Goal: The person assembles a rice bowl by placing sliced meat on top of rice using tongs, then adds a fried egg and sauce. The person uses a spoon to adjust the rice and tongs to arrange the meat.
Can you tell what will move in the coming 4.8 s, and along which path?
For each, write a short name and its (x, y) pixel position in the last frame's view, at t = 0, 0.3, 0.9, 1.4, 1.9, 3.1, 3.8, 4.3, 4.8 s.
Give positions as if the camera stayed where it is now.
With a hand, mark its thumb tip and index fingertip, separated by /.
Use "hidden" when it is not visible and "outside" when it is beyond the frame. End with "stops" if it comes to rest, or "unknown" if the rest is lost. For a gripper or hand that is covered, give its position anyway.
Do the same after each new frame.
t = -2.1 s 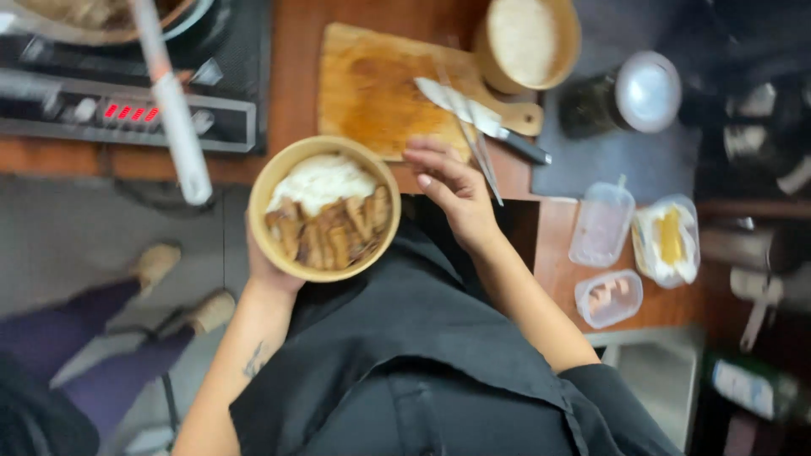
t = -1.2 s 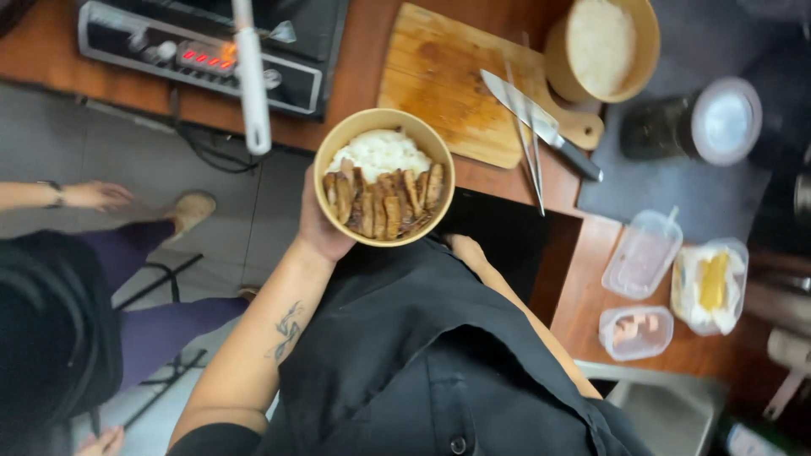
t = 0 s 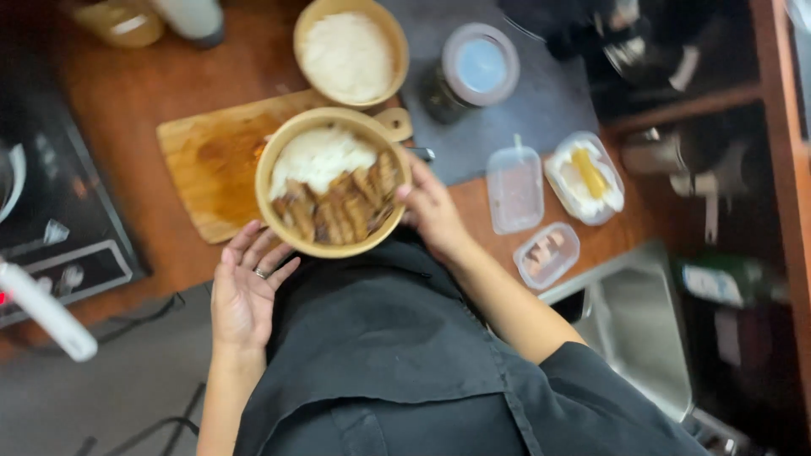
paper bowl of rice and sliced meat: (333, 182) (467, 125) (357, 155) (230, 262) outside outside outside outside outside
left hand: (227, 251)/(255, 224) (328, 214)/(338, 190) (349, 203)/(321, 171) (242, 314)/(219, 290) outside outside outside outside outside
right hand: (400, 187)/(399, 149) (519, 163)/(524, 128) (408, 187)/(423, 143) (327, 148)/(311, 112) outside outside outside unknown

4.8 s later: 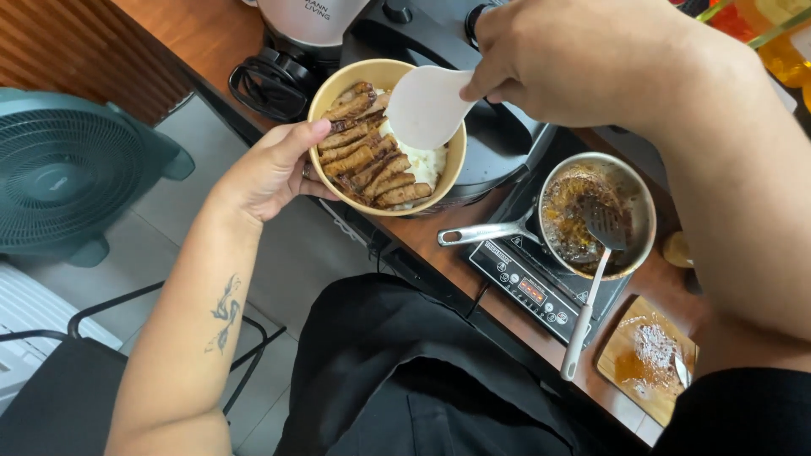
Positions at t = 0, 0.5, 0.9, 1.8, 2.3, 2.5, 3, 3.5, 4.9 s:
paper bowl of rice and sliced meat: (387, 137) (385, 134) (386, 132) (391, 136) (395, 137) (396, 139) (403, 145) (405, 144) (397, 211)
white plastic rice paddle: (441, 101) (449, 123) (467, 101) (416, 76) (439, 110) (436, 94) (442, 141) (407, 141) (659, 257)
left hand: (328, 124)/(354, 136) (328, 119)/(353, 133) (330, 118)/(354, 131) (330, 129)/(355, 141) (336, 137)/(357, 141) (340, 149)/(354, 143) (354, 170)/(362, 153) (357, 173)/(365, 152) (345, 250)/(371, 183)
right hand: (504, 80)/(466, 91) (510, 97)/(471, 111) (519, 76)/(488, 86) (488, 88)/(481, 111) (531, 104)/(516, 121) (496, 119)/(485, 121) (482, 150)/(481, 149) (481, 148)/(466, 131) (575, 237)/(596, 213)

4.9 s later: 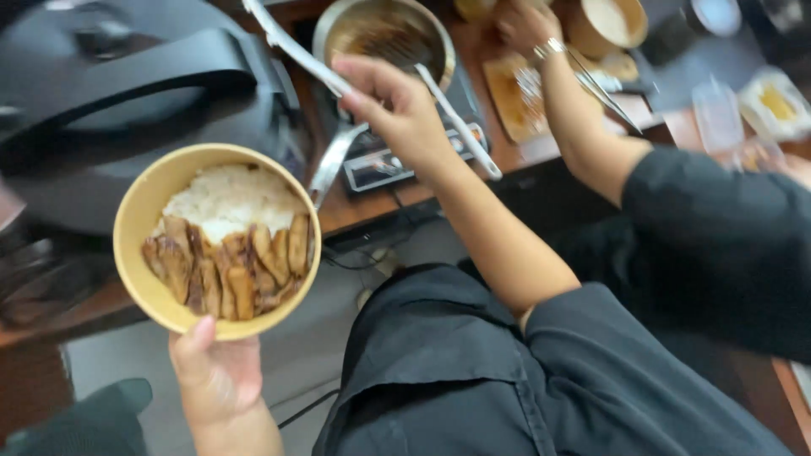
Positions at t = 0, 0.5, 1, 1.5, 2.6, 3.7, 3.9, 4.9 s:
paper bowl of rice and sliced meat: (217, 241) (330, 207) (452, 144) (476, 125) (456, 86) (458, 98) (459, 99) (453, 93)
white plastic rice paddle: (304, 57) outside (660, 32) (621, 94) stops
translucent sauce squeeze bottle: hidden (513, 14) (513, 14) (518, 0) (592, 16) outside (543, 16) outside
left hand: (212, 315)/(178, 248) (319, 257)/(280, 186) (464, 170)/(406, 132) (483, 159)/(446, 132) (462, 131)/(420, 122) (460, 146)/(415, 132) (462, 148)/(417, 133) (455, 144)/(413, 131)
right hand: (346, 94)/(336, 60) (465, 53)/(472, 31) (563, 110)/(573, 93) (518, 22)/outside (559, 31)/(549, 24) (514, 26)/(500, 17) (504, 35)/(493, 27) outside

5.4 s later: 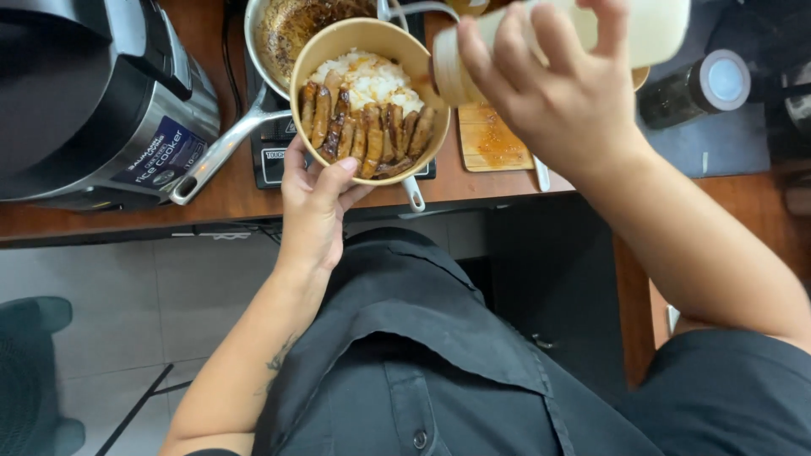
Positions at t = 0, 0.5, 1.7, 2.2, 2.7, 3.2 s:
paper bowl of rice and sliced meat: (370, 101) (385, 87) (500, 130) (638, 179) (785, 149) (759, 142)
translucent sauce squeeze bottle: (560, 41) (620, 48) (511, 31) stops
left hand: (350, 164)/(322, 132) (360, 145)/(336, 119) (483, 178)/(446, 131) (619, 197)/(596, 176) (793, 168)/(722, 154) (747, 172)/(710, 158)
right hand: (508, 33)/(476, 10) (545, 46)/(530, 39) (543, 36)/(590, 2) (757, 253)/(788, 249) (754, 272)/(769, 263) (784, 232)/(790, 222)

